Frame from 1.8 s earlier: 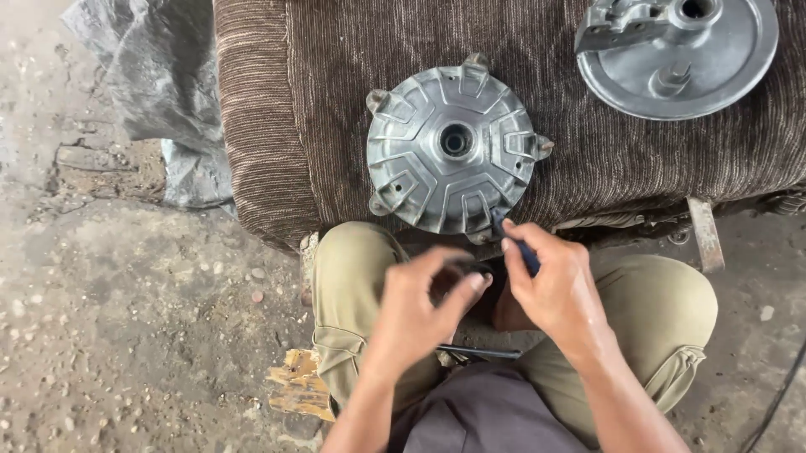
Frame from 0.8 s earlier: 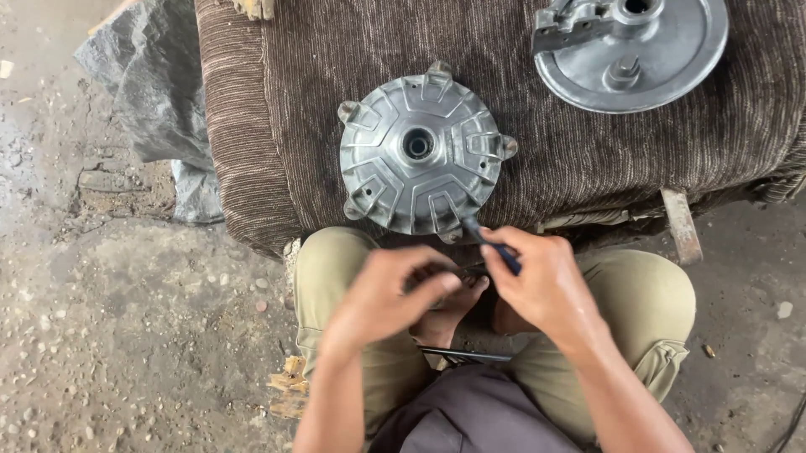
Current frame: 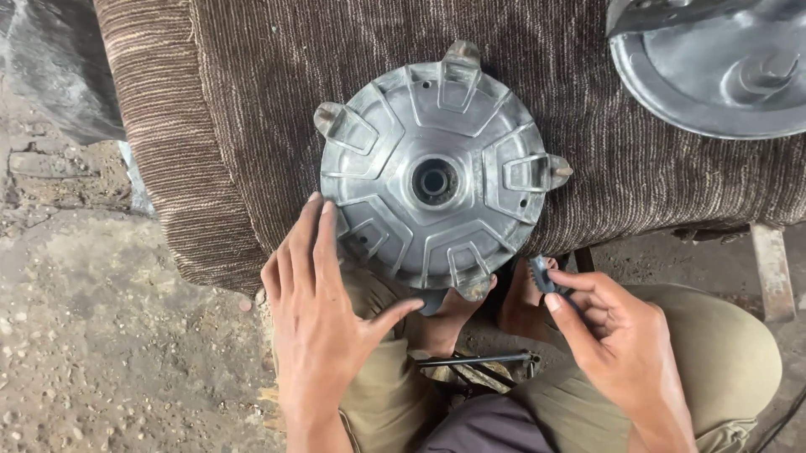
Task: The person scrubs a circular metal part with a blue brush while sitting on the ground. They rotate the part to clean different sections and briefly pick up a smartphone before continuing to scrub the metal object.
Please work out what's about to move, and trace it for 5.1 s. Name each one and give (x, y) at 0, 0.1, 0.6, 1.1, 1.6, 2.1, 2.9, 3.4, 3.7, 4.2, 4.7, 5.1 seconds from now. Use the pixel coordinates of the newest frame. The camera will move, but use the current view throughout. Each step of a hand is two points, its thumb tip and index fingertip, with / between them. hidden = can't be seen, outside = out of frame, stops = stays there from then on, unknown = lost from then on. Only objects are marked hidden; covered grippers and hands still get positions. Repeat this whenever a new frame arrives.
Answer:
round ribbed metal hub cover: (435, 176) (435, 177) (431, 182) (430, 185) (432, 183) (432, 183) (434, 181) (432, 184) (432, 188) stops
blue brush: (558, 293) (555, 296) (535, 305) (538, 310) (556, 298) (581, 302) (545, 306) (550, 297) (540, 301) (534, 305) (535, 307) (529, 306)
left hand: (428, 300)/(322, 203) (421, 289)/(321, 199) (434, 291)/(331, 199) (438, 294)/(332, 208) (439, 301)/(336, 202) (434, 297)/(337, 199) (433, 294)/(335, 201) (439, 292)/(328, 201) (452, 304)/(347, 207) (452, 305)/(356, 204) stops
right hand: (552, 306)/(548, 282) (550, 312)/(545, 286) (520, 302)/(517, 286) (519, 315)/(514, 290) (536, 299)/(527, 274) (566, 305)/(556, 283) (526, 311)/(516, 285) (533, 298)/(523, 280) (519, 297)/(516, 285) (516, 309)/(505, 292) (519, 308)/(507, 288) (510, 309)/(503, 297)

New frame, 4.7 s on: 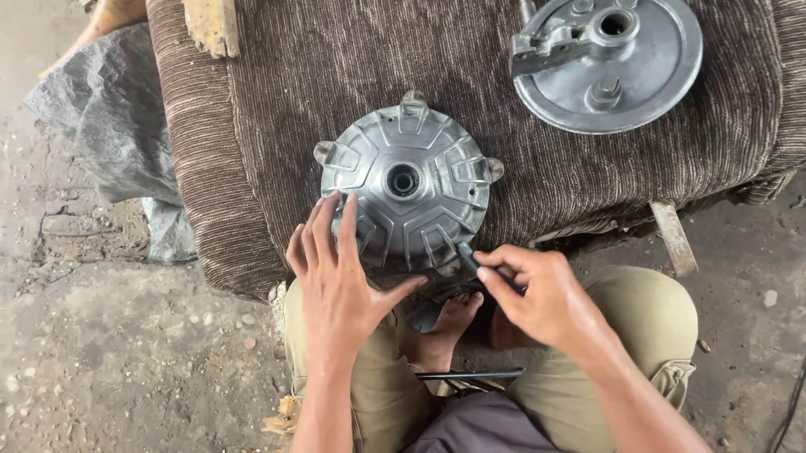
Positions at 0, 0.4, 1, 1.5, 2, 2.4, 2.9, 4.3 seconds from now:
blue brush: (494, 273) (487, 270) (495, 266) (497, 260) (506, 276) (457, 307) (486, 278) (496, 282)
left hand: (428, 276)/(349, 196) (429, 277)/(349, 195) (429, 279)/(352, 196) (428, 278)/(352, 196) (427, 279)/(349, 198) (408, 276)/(345, 200) (433, 271)/(374, 223) (431, 272)/(361, 219)
right hand: (480, 274)/(472, 263) (472, 273)/(468, 268) (483, 269)/(476, 263) (483, 263)/(476, 249) (495, 283)/(489, 265) (449, 307)/(444, 286) (479, 274)/(475, 268) (482, 286)/(476, 267)

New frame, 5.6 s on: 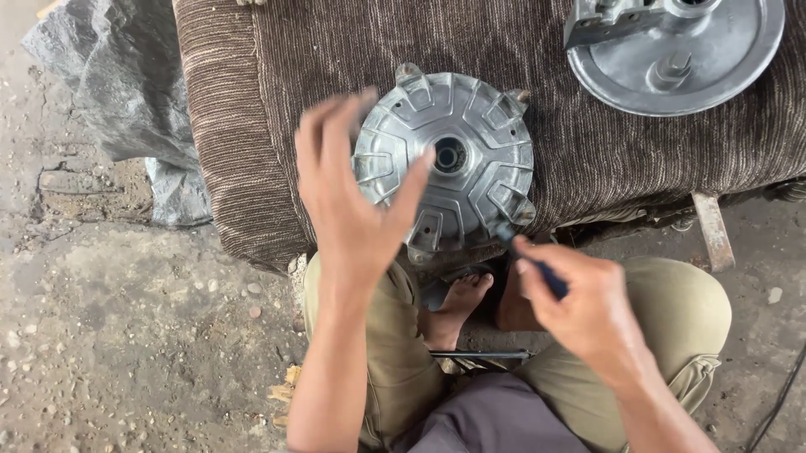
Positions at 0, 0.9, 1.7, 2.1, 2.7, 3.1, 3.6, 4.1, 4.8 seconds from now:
round ribbed metal hub cover: (445, 161) (428, 132) (428, 146) (431, 152) (433, 150) (438, 149) (440, 152) (446, 155) (448, 149)
blue brush: (536, 266) (500, 297) (496, 279) (493, 281) (524, 301) (498, 279) (496, 263) (546, 184) (543, 182)
left hand: (428, 148)/(372, 93) (378, 60)/(351, 38) (370, 67)/(343, 43) (366, 68)/(340, 47) (364, 66)/(338, 42) (365, 64)/(341, 39) (375, 66)/(348, 42) (396, 64)/(370, 35) (432, 35)/(412, 7)
right hand: (523, 269)/(515, 248) (490, 297)/(493, 275) (490, 273)/(482, 261) (482, 276)/(476, 259) (513, 306)/(509, 286) (490, 280)/(483, 271) (485, 262)/(483, 256) (520, 178)/(512, 166) (500, 187)/(491, 186)

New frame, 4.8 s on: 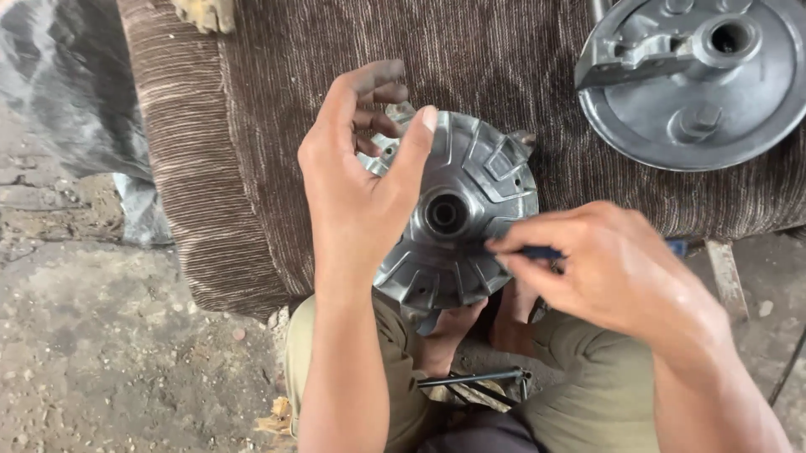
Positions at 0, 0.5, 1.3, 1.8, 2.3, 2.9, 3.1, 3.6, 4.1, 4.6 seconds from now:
blue brush: (554, 253) (555, 247) (546, 225) (544, 231) (534, 219) (546, 246) (585, 179) (566, 197) (565, 185) (545, 214)
left hand: (427, 110)/(402, 73) (432, 132)/(419, 99) (316, 122)/(212, 101) (314, 150)/(236, 133) (308, 162)/(247, 148) (330, 157)/(249, 118) (333, 157)/(247, 114) (334, 157)/(247, 116) (337, 155)/(245, 113) (335, 146)/(254, 111)
right hand: (505, 259)/(494, 251) (510, 255)/(518, 276) (527, 232)/(520, 222) (527, 237)/(519, 224) (513, 228)/(507, 218) (500, 269)/(491, 252) (531, 215)/(512, 208) (522, 263)/(480, 241) (533, 239)/(489, 232) (517, 274)/(471, 260)

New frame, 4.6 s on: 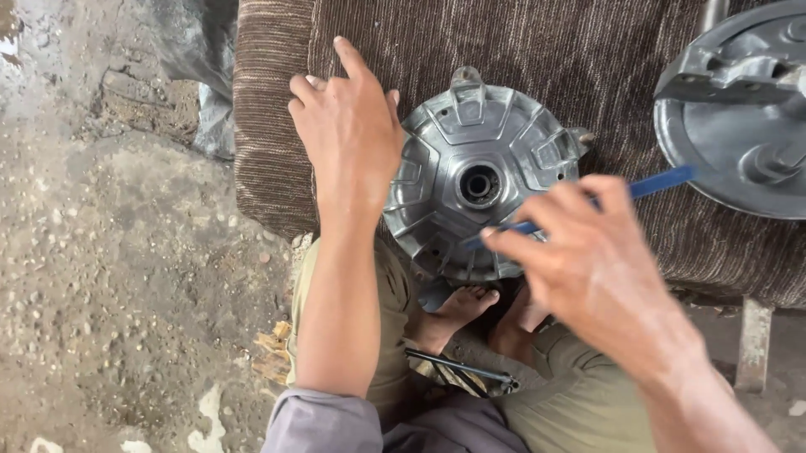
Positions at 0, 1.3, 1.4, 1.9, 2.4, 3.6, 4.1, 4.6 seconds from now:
blue brush: (574, 208) (571, 226) (561, 224) (597, 206) (563, 221) (548, 207) (407, 131) (381, 161)
left hand: (394, 91)/(332, 36) (403, 101)/(346, 54) (411, 104)/(356, 55) (454, 117)/(425, 68) (445, 112)/(416, 64) (552, 191)/(557, 196) (408, 133)/(412, 148) (404, 147)/(381, 179)
right hand: (528, 259)/(488, 232) (521, 266)/(483, 235) (520, 263)/(482, 241) (544, 243)/(512, 218) (525, 257)/(487, 241) (517, 234)/(626, 164) (558, 224)/(598, 159) (510, 259)/(509, 216)

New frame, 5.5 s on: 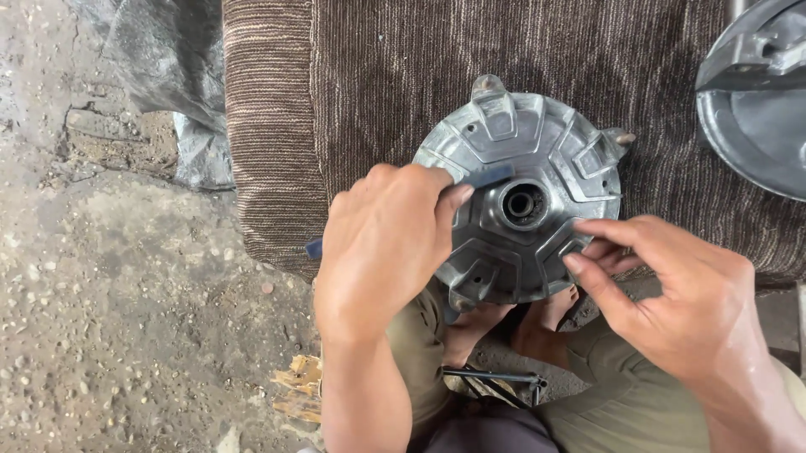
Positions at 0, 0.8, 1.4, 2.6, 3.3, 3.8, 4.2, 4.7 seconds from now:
round ribbed metal hub cover: (516, 198) (516, 198) (514, 175) (523, 187) stops
blue brush: (422, 204) (404, 212) (409, 225) (445, 224) (432, 229) (446, 234) (448, 236) (441, 237)
left hand: (458, 188)/(431, 223) (433, 197)/(405, 237) (447, 212)/(410, 248) (484, 223)/(466, 244) (481, 225)/(445, 260) (495, 226)/(461, 259) (493, 228)/(469, 251) (483, 226)/(450, 262)
right hand: (571, 258)/(579, 228) (492, 315)/(571, 177) (549, 288)/(648, 138) (541, 316)/(653, 141) outside outside outside outside

